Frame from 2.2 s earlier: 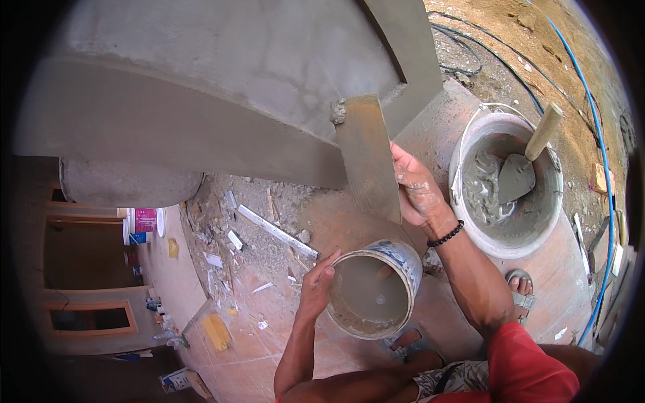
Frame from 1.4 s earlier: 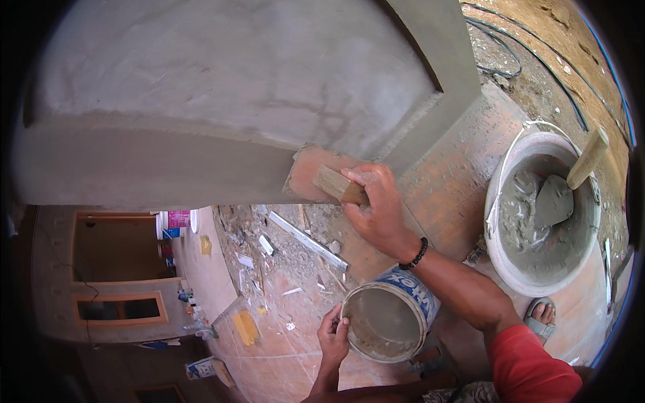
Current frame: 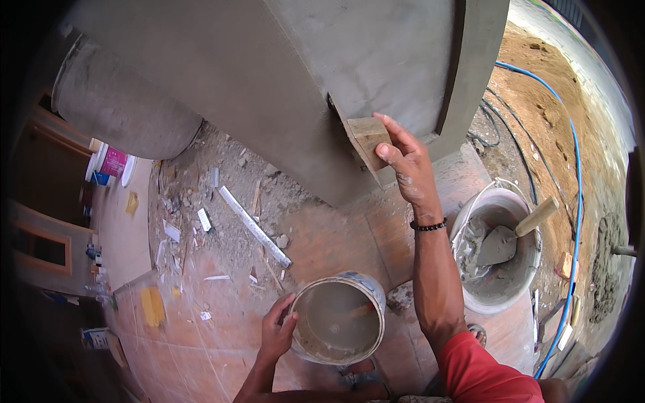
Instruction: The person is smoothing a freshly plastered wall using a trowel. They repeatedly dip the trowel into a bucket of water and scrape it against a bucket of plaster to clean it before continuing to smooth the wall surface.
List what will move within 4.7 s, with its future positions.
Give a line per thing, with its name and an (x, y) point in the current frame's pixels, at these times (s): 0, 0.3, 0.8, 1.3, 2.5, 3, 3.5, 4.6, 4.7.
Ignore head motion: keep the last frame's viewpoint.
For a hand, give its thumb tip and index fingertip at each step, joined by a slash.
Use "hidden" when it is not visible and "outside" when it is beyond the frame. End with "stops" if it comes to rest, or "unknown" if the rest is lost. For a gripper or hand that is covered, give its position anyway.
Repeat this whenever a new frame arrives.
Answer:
rectangular plastering trowel with wooden handle: (361, 141) (368, 168) (354, 179) (343, 179) (384, 188) (380, 178) (375, 146) (340, 191) (325, 192)
small white and blue water bucket: (339, 318) (338, 318) (336, 319) (336, 322) (339, 320) (342, 317) (342, 315) (306, 327) (305, 329)
left hand: (297, 315)/(292, 296) (296, 314)/(293, 296) (293, 316)/(287, 297) (292, 319)/(286, 299) (297, 317)/(292, 297) (300, 311)/(297, 291) (301, 307)/(298, 288) (270, 347)/(263, 325) (271, 347)/(263, 326)
right hand: (376, 145)/(373, 117) (380, 169)/(378, 147) (356, 195)/(374, 171) (346, 204)/(358, 175) (397, 177)/(397, 168) (389, 162)/(387, 157) (381, 114)/(382, 109) (334, 198)/(359, 173) (321, 200)/(349, 176)

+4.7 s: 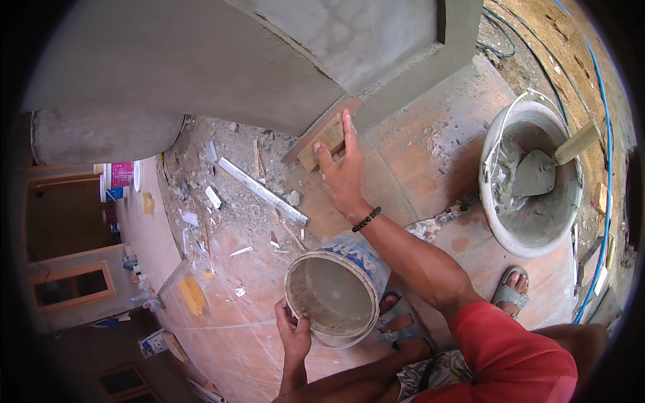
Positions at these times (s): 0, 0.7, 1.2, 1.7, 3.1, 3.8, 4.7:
rectangular plastering trowel with wooden handle: (322, 136) (380, 173) (389, 126) (372, 107) (303, 175) (279, 128) (276, 144)
right hand: (320, 146)/(345, 112) (381, 175)/(385, 140) (383, 106)/(371, 99) (361, 81)/(341, 67) (308, 181)/(315, 140) (279, 155)/(287, 105) (285, 172)/(272, 125)

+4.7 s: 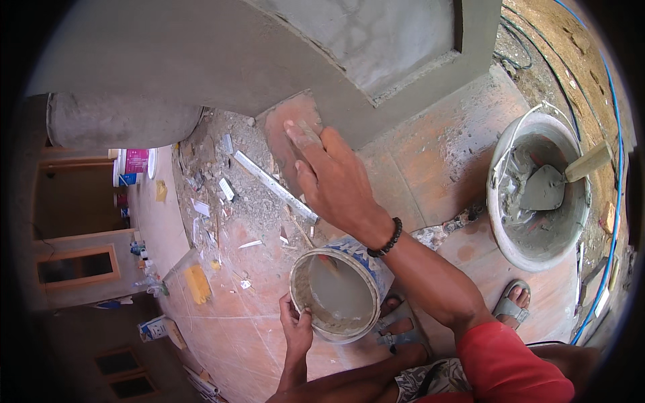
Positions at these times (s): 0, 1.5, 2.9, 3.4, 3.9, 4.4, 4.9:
rectangular plastering trowel with wooden handle: (296, 139) (401, 80) (311, 147) (326, 139) (327, 133) (317, 114) (353, 135)
right hand: (302, 167)/(293, 120) (376, 14)/outside (316, 165)/(311, 121) (327, 158)/(314, 112) (333, 153)/(313, 111) (323, 139)/(298, 99) (357, 149)/(344, 112)

